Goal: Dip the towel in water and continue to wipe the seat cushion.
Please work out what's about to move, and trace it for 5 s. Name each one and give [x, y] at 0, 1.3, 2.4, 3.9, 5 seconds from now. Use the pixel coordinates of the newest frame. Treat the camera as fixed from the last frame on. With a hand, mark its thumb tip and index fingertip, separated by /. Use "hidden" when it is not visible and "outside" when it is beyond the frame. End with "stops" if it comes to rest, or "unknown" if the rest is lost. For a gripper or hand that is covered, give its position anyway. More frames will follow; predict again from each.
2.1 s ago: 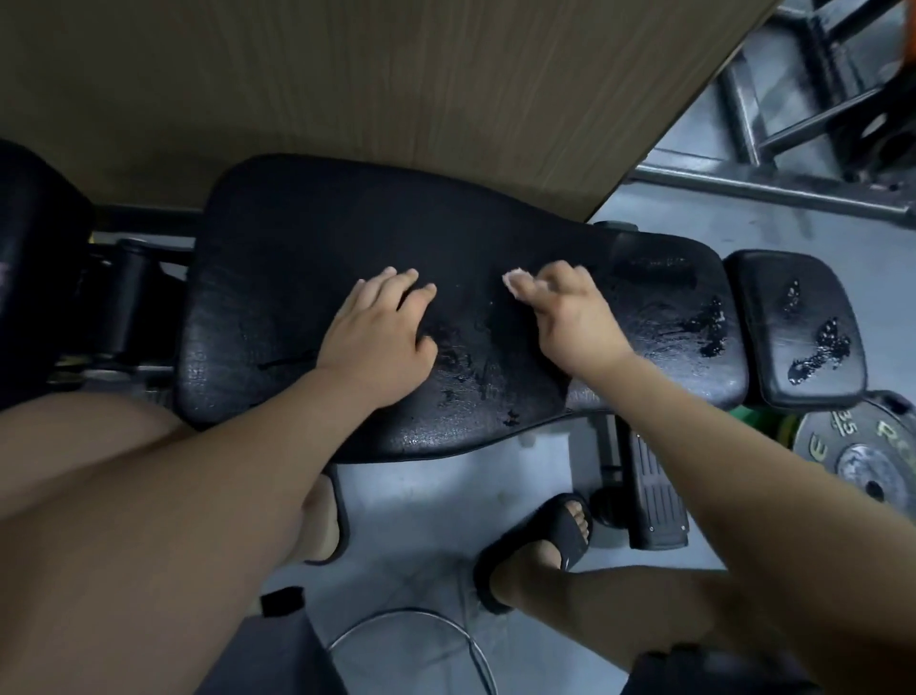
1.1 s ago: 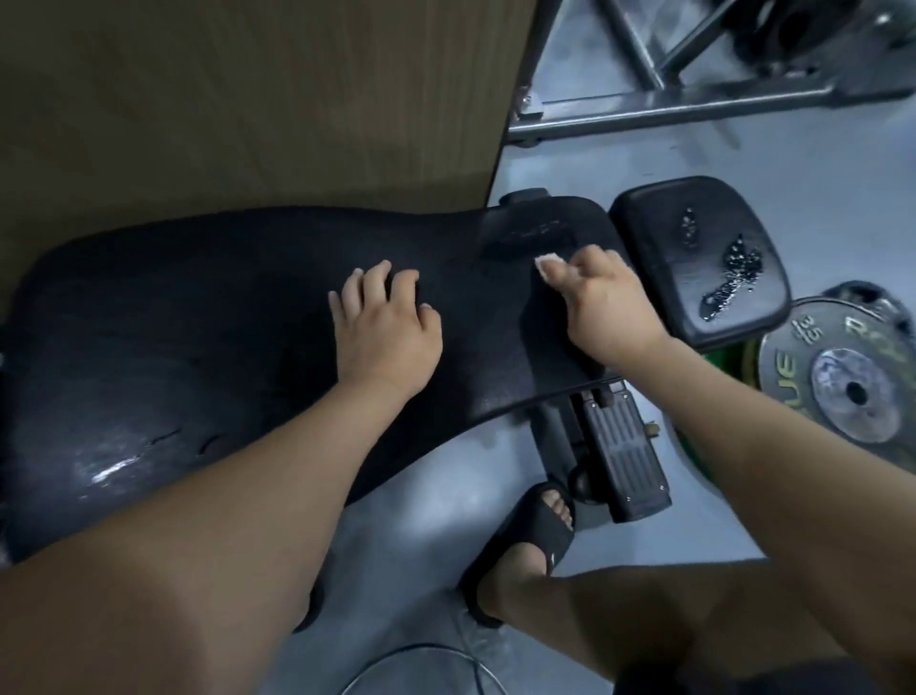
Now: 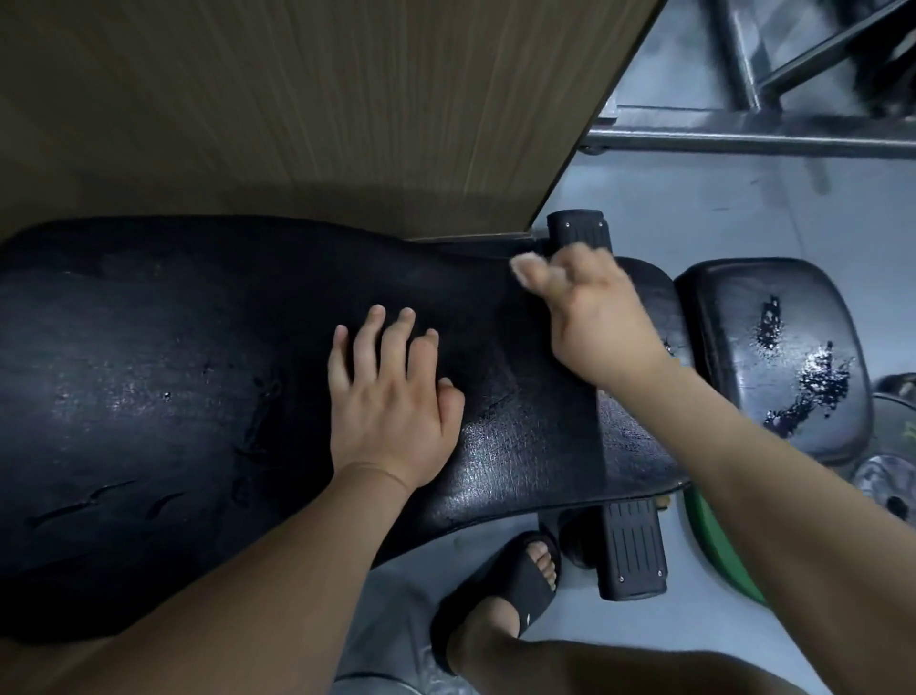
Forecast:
small white cloth: [528, 268] [450, 256] [606, 252] [631, 268] [543, 369]
right hand: [564, 289]/[527, 256] [454, 253]/[463, 271] [610, 242]/[617, 268] [658, 320]/[637, 259] [579, 421]/[548, 358]

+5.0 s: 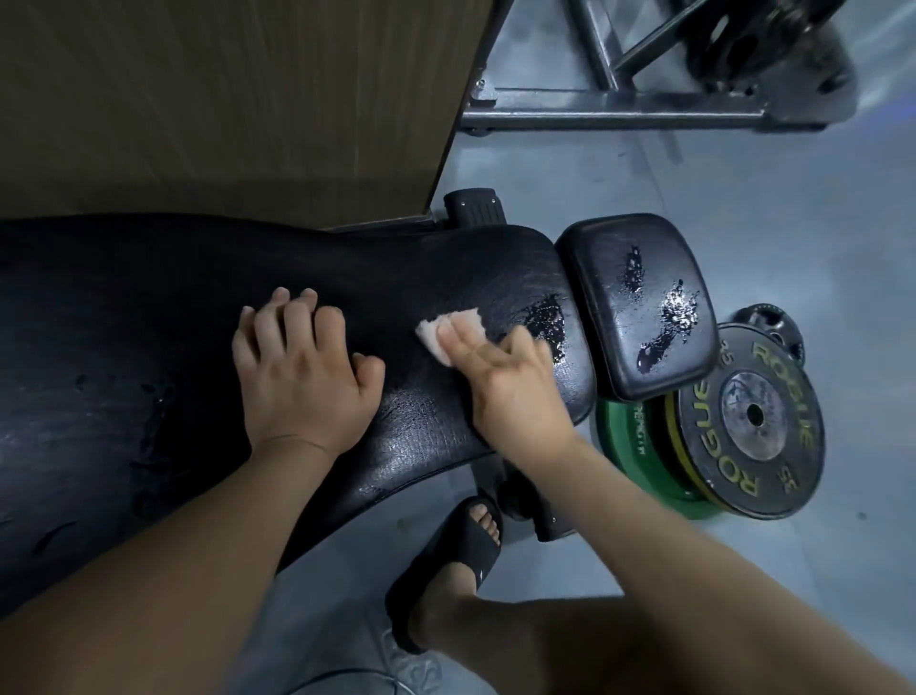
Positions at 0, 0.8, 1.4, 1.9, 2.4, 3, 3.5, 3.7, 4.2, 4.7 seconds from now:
small white cloth: [448, 334] [527, 346] [568, 333] [567, 392] [524, 421] [514, 382] [546, 381] [524, 404] [533, 396] [458, 391]
left hand: [350, 357]/[322, 329] [351, 354]/[323, 329] [353, 353]/[320, 328] [357, 351]/[319, 325] [382, 404]/[346, 346] [387, 412]/[348, 353] stops
right hand: [487, 376]/[452, 323] [569, 391]/[542, 339] [599, 390]/[576, 330] [572, 448]/[560, 394] [517, 487]/[509, 429] [535, 436]/[511, 381] [554, 424]/[545, 379] [511, 429]/[517, 410] [580, 392]/[577, 384] [471, 435]/[466, 414]

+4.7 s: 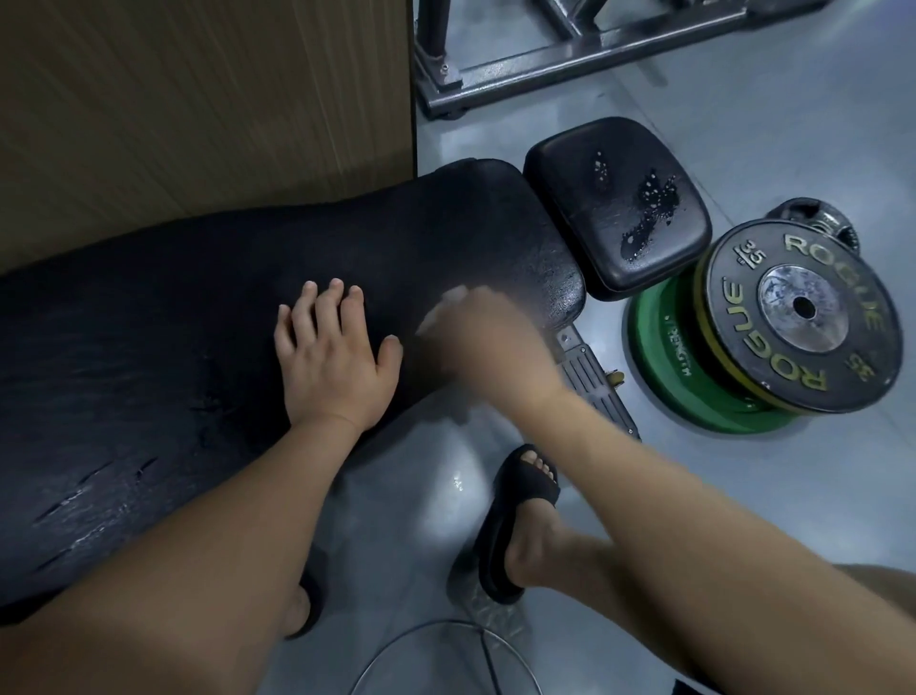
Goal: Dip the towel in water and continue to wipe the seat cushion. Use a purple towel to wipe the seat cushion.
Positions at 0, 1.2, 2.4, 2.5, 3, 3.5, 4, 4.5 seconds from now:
small white cloth: [447, 305] [517, 360] [583, 331] [586, 322] [590, 256] [600, 192] [616, 220] hidden
left hand: [384, 334]/[347, 295] [384, 333]/[349, 294] [382, 333]/[349, 300] [382, 333]/[348, 302] [382, 335]/[347, 300] [384, 331]/[348, 300] [342, 337]/[322, 299] outside
right hand: [468, 342]/[459, 325] [520, 348]/[527, 361] [582, 321]/[578, 324] [584, 313]/[575, 320] [603, 274]/[594, 259] [610, 212]/[609, 201] [446, 322]/[436, 316] outside

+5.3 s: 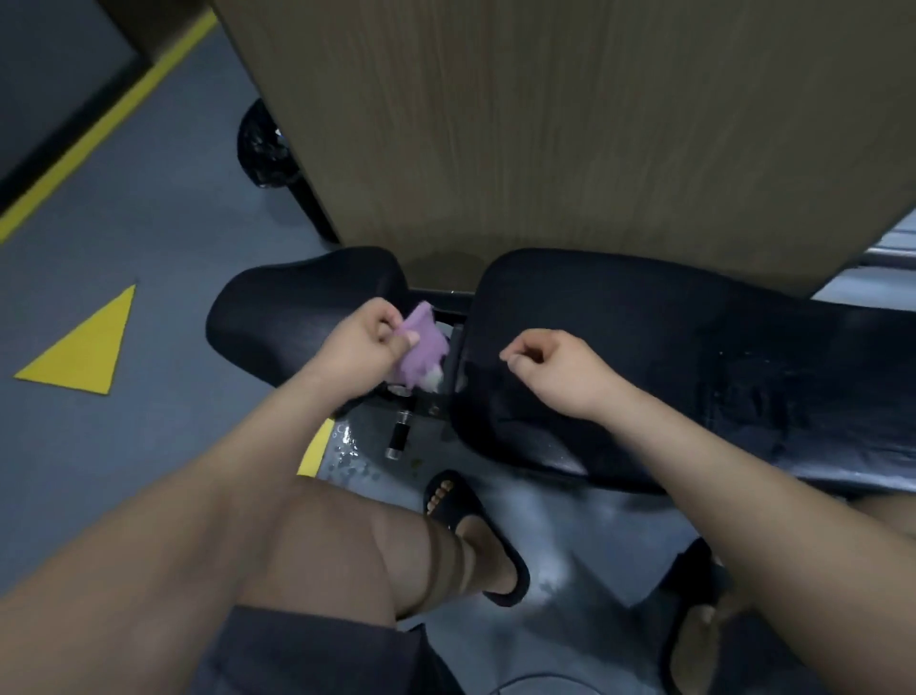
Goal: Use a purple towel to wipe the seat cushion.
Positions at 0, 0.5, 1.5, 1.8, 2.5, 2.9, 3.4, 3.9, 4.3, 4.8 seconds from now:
purple towel: [421, 348] [539, 404] [475, 394] [486, 396] [488, 388] [500, 362] [493, 349] [491, 352] [473, 355] [490, 322]
left hand: [413, 333]/[400, 335] [516, 401]/[531, 381] [473, 394]/[456, 370] [490, 431]/[495, 411] [487, 407]/[485, 365] [485, 388]/[517, 346] [484, 381]/[503, 329] [491, 381]/[496, 333] [472, 380]/[470, 333] [500, 333]/[495, 305]
right hand: [511, 352]/[501, 360] [550, 395]/[539, 368] [552, 370]/[530, 385] [552, 379]/[536, 395] [577, 410]/[562, 398] [584, 419]/[567, 392] [577, 415]/[577, 382] [581, 408]/[590, 366] stops

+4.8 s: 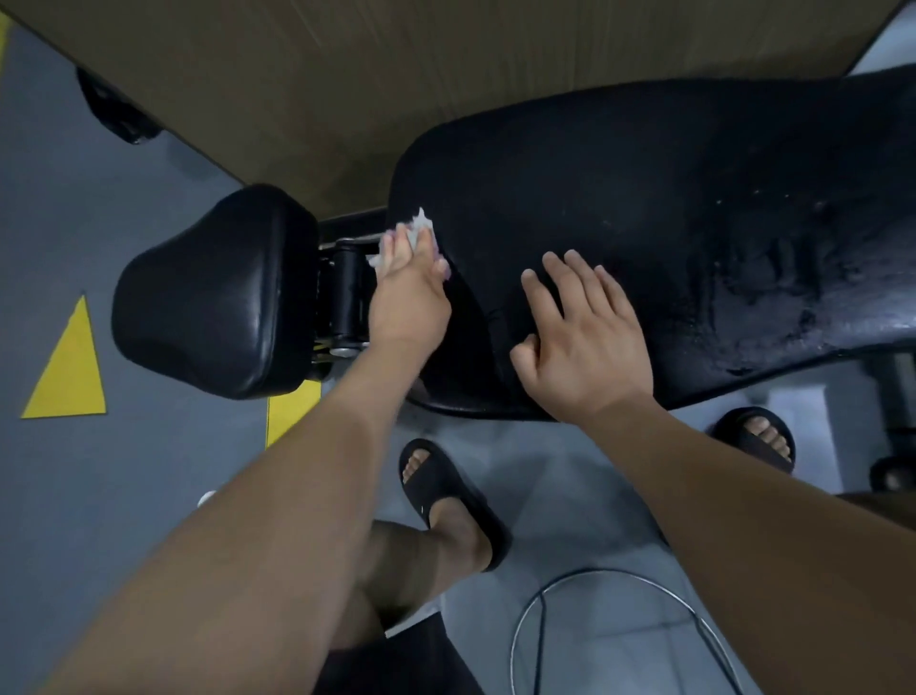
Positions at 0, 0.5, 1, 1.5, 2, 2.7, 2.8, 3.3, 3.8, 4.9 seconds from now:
purple towel: [411, 246] [419, 218] [422, 250] [458, 148] [486, 134] [504, 125] [482, 120] [406, 244] [404, 234] [405, 143]
left hand: [426, 258]/[412, 221] [436, 241]/[431, 196] [436, 270]/[428, 222] [472, 173]/[475, 126] [497, 155]/[507, 112] [507, 154]/[524, 104] [481, 145]/[496, 99] [420, 270]/[407, 218] [420, 258]/[396, 215] [404, 159]/[425, 148]
right hand: [536, 332]/[542, 269] [529, 323]/[538, 260] [568, 296]/[573, 236] [566, 292]/[573, 230] [566, 284]/[573, 224] [565, 282]/[573, 221] [566, 280]/[573, 220] [565, 276]/[575, 216] stops

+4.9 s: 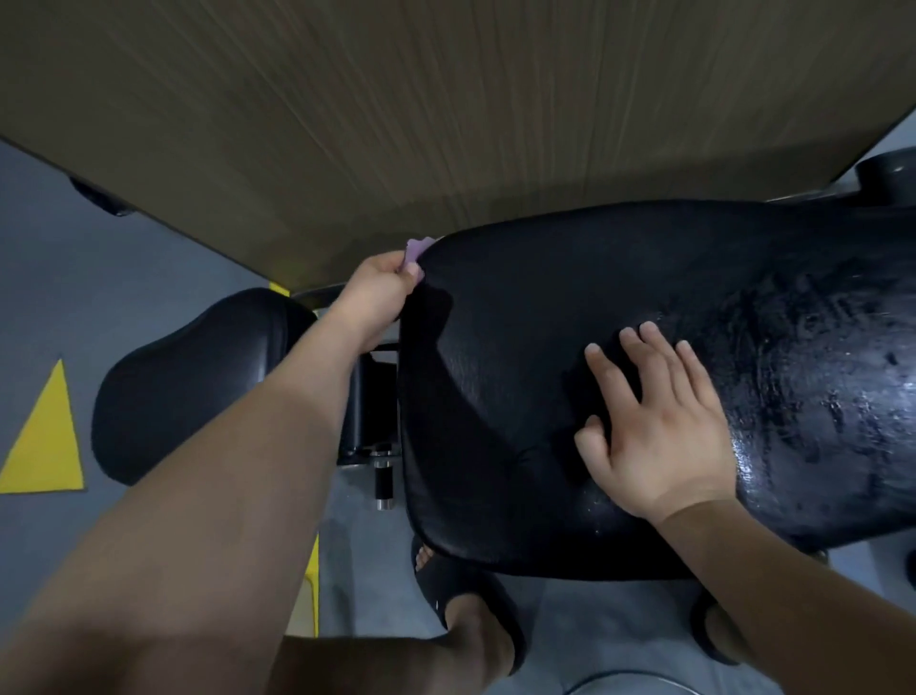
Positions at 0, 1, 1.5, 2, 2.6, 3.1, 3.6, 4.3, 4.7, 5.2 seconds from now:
purple towel: [417, 254] [636, 204] [646, 194] [634, 201] [631, 201] [731, 225] [641, 212] [420, 285] [416, 300] [409, 402]
left hand: [416, 270]/[438, 257] [636, 196]/[616, 221] [654, 187]/[645, 213] [625, 197]/[616, 228] [620, 205]/[651, 175] [696, 210]/[736, 210] [632, 205]/[640, 209] [408, 280]/[419, 291] [406, 293]/[410, 299] [406, 400]/[395, 383]

